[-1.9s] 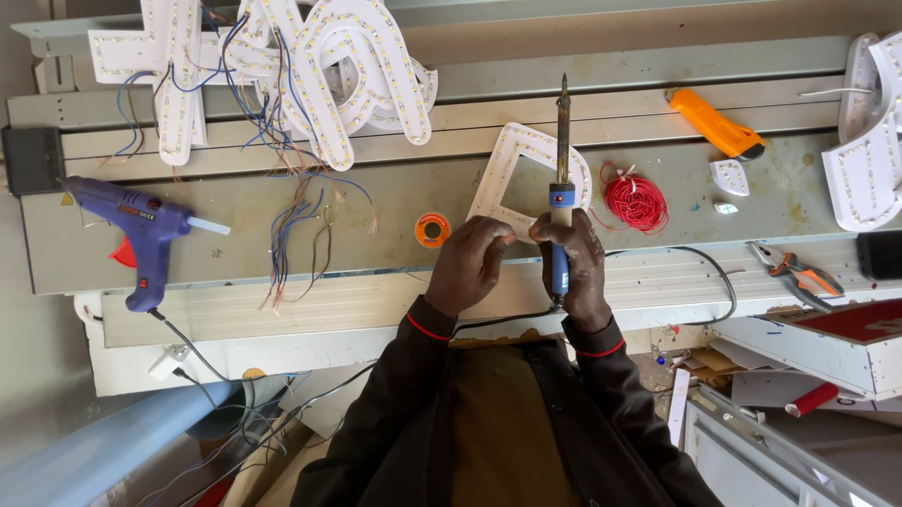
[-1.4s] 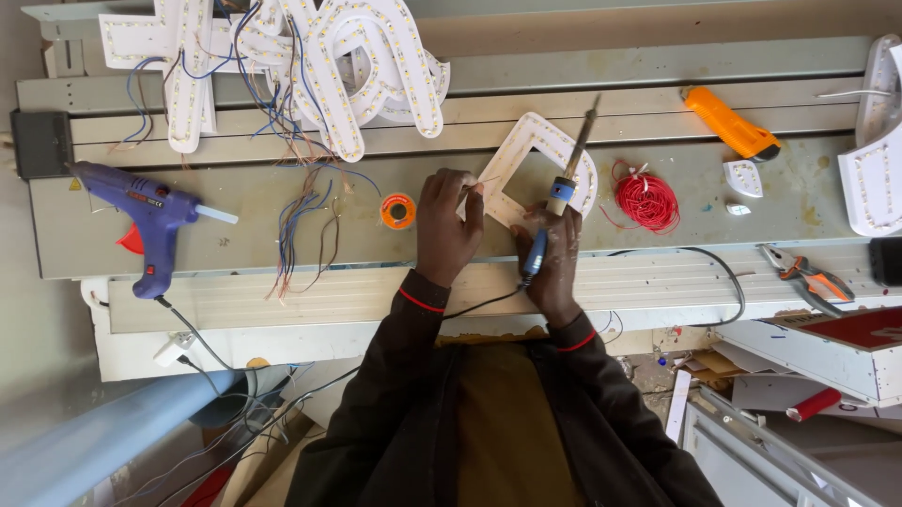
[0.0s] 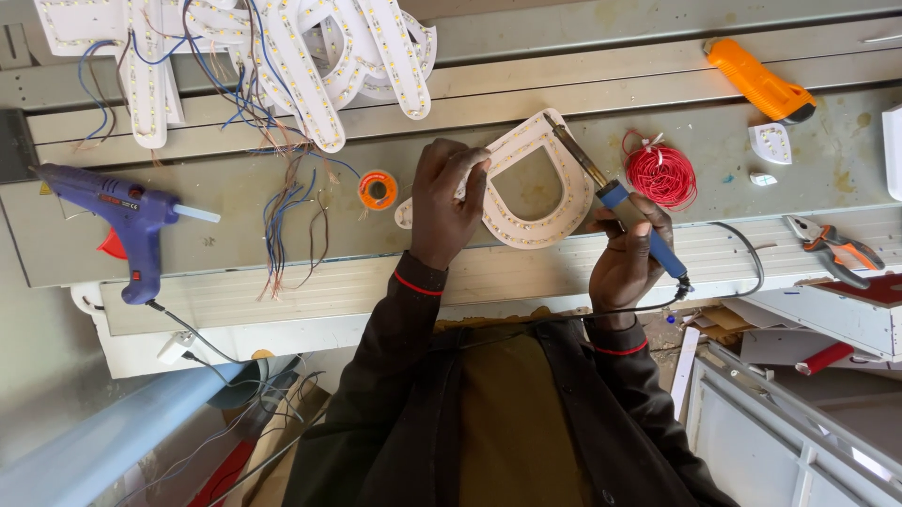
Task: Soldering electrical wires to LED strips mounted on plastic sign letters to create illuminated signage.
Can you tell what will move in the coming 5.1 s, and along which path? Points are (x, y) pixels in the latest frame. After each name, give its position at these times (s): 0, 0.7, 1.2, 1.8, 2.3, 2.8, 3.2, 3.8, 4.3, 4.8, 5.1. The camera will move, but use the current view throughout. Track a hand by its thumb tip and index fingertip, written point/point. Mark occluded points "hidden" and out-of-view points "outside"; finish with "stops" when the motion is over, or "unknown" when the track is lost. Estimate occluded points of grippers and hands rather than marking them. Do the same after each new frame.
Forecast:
blue-handled soldering iron: (613, 196) (608, 200) (601, 194) (601, 193) (600, 192) (601, 192) (608, 187) (601, 181) stops
left hand: (483, 159)/(490, 154) (500, 145)/(507, 141) (504, 144)/(508, 142) (504, 145)/(510, 143) (506, 144)/(510, 142) (507, 143)/(511, 140) stops
right hand: (647, 227)/(635, 202) (646, 221)/(631, 203) (636, 214)/(622, 197) (635, 213)/(622, 197) (636, 213)/(622, 196) (638, 213)/(625, 195) (650, 208)/(631, 189) (640, 196)/(623, 182) stops

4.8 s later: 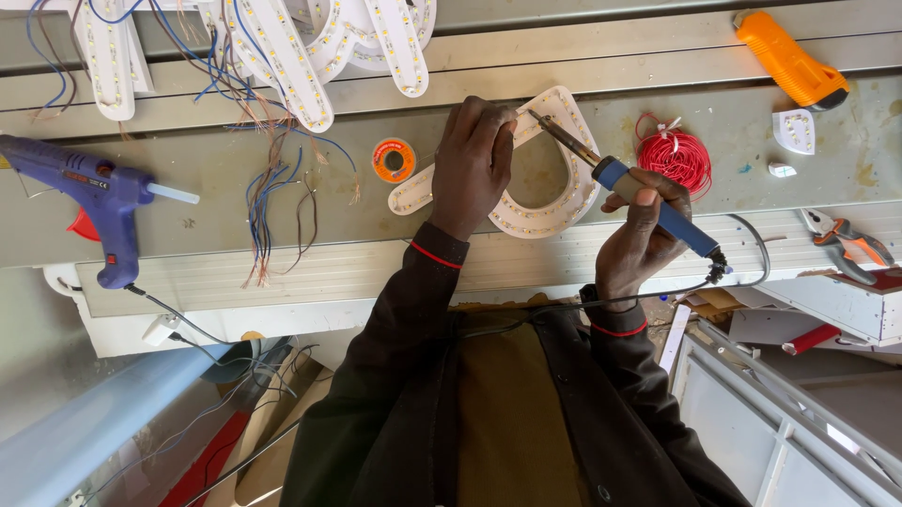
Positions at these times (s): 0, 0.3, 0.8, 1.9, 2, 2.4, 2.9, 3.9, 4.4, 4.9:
blue-handled soldering iron: (610, 173) (610, 172) (610, 172) (615, 176) (615, 176) (624, 179) (588, 185) (619, 196) (639, 192) (616, 185)
short brown wire: hidden hidden hidden hidden hidden hidden hidden (225, 167) (443, 137) (440, 118)
left hand: (509, 120)/(512, 117) (509, 119)/(513, 116) (507, 118)/(512, 115) (507, 120)/(517, 123) (503, 126)/(518, 118) (497, 134)/(507, 128) (448, 199)/(450, 168) (233, 167)/(224, 163) (517, 142)/(524, 139) (508, 122)/(515, 116)
right hand: (653, 193)/(634, 175) (653, 193)/(634, 174) (655, 194)/(634, 175) (657, 199)/(642, 184) (657, 199)/(643, 184) (669, 209)/(656, 192) (627, 215)/(621, 193) (661, 229)/(651, 204) (683, 226)/(666, 198) (657, 212)/(640, 189)

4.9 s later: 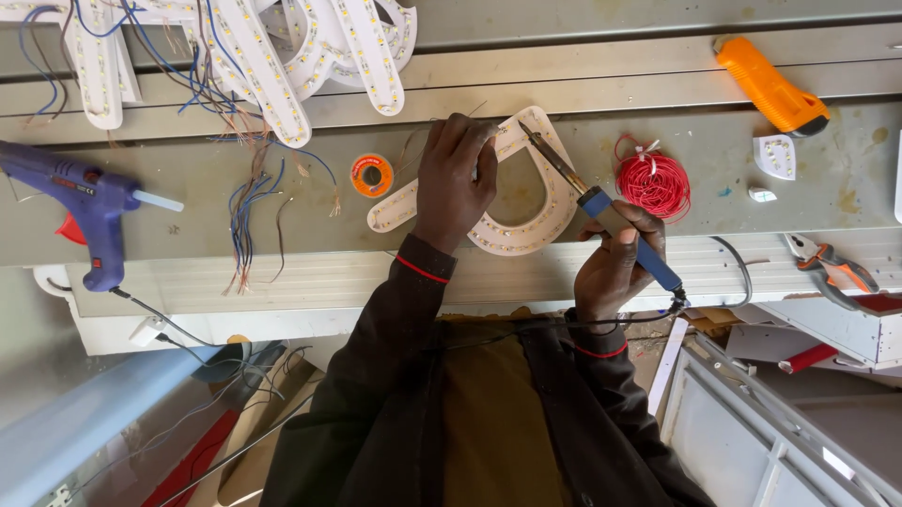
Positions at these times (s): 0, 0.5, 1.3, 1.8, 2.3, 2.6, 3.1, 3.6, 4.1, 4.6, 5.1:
short brown wire: (420, 132) (420, 132) (423, 132) (422, 131) (423, 131) (422, 131) (423, 129) (424, 128) (425, 125) (427, 120) (430, 115)

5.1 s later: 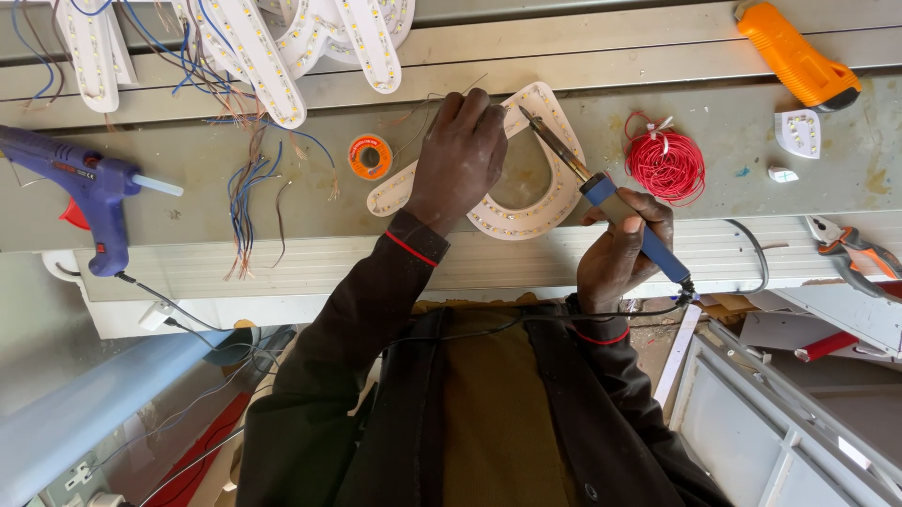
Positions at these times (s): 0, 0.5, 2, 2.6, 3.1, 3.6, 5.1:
blue-handled soldering iron: (599, 190) (600, 192) (510, 228) (569, 208) (610, 191) (589, 179) (606, 180)
short blue wire: hidden hidden (253, 174) (183, 165) (406, 112) stops
left hand: (496, 123)/(496, 124) (489, 123)/(488, 132) (241, 204)/(249, 189) (264, 178)/(268, 170) (487, 120)/(496, 110) stops
right hand: (635, 222)/(624, 198) (637, 223)/(625, 197) (545, 262)/(547, 229) (616, 248)/(602, 215) (653, 223)/(638, 197) (633, 204)/(615, 184) (650, 212)/(631, 186)

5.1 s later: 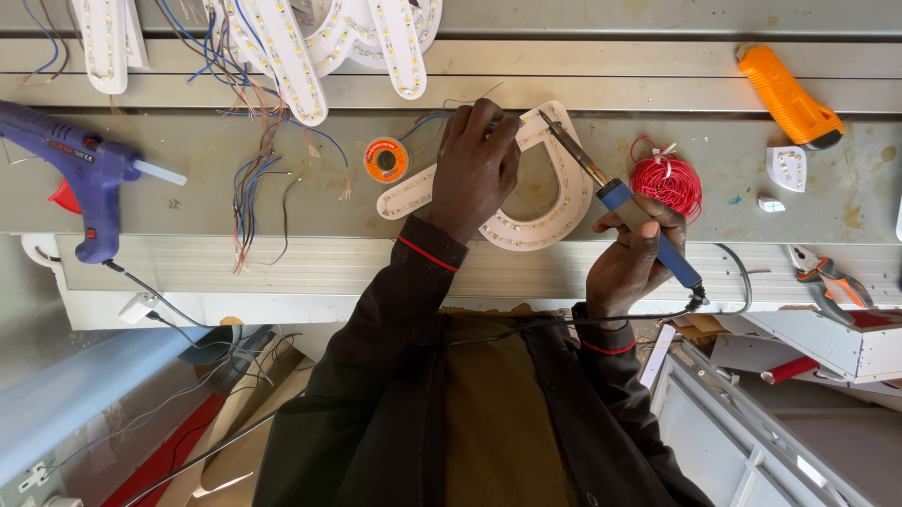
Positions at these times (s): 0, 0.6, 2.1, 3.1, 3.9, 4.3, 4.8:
blue-handled soldering iron: (615, 196) (624, 212) (597, 206) (596, 207) (603, 208) stops
left hand: (507, 132)/(516, 128) (505, 143)/(508, 139) (499, 131)/(509, 130) (479, 141)/(508, 130) stops
right hand: (656, 229)/(637, 203) (667, 247)/(650, 217) (630, 240)/(619, 212) (628, 241)/(621, 212) (635, 241)/(629, 213) stops

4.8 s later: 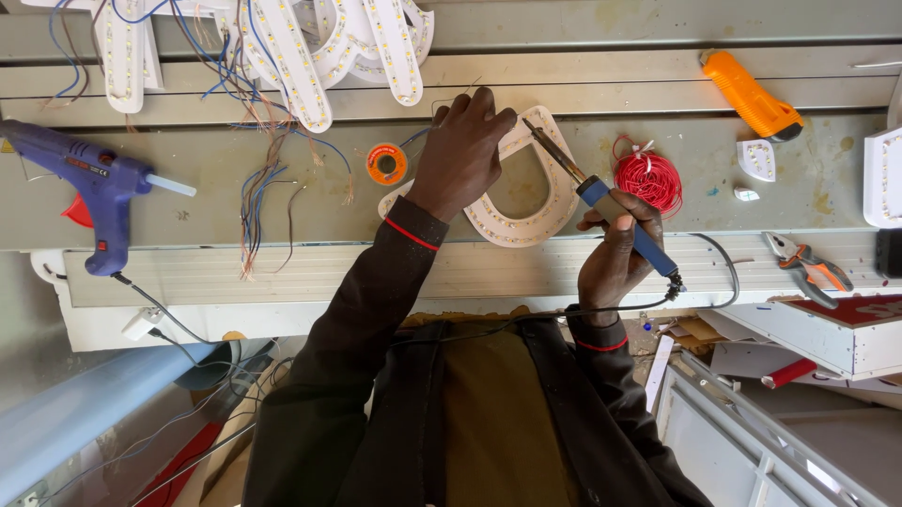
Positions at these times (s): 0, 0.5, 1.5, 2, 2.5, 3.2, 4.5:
blue-handled soldering iron: (593, 192) (607, 200) (635, 218) (631, 211) (603, 216) (603, 295) (804, 260)
white LED letter P: (500, 176) (500, 176) (563, 86) (589, 80) stops
short brown wire: hidden hidden (481, 81) (513, 84) stops
short blue wire: (420, 134) (415, 135) (496, 74) (507, 93) stops
short silvery wire piece: hidden hidden hidden hidden (485, 204) hidden (438, 276)
left hand: (474, 146)/(495, 133) (485, 149)/(486, 136) (535, 141)/(524, 125) (466, 127)/(473, 106) (480, 204)/(482, 195) (408, 230)/(418, 221) (718, 254)/(730, 254)
right hand: (627, 220)/(617, 197) (645, 233)/(630, 206) (668, 254)/(659, 226) (657, 251)/(652, 221) (637, 255)/(628, 225) (628, 341)/(625, 304) (725, 281)/(769, 272)

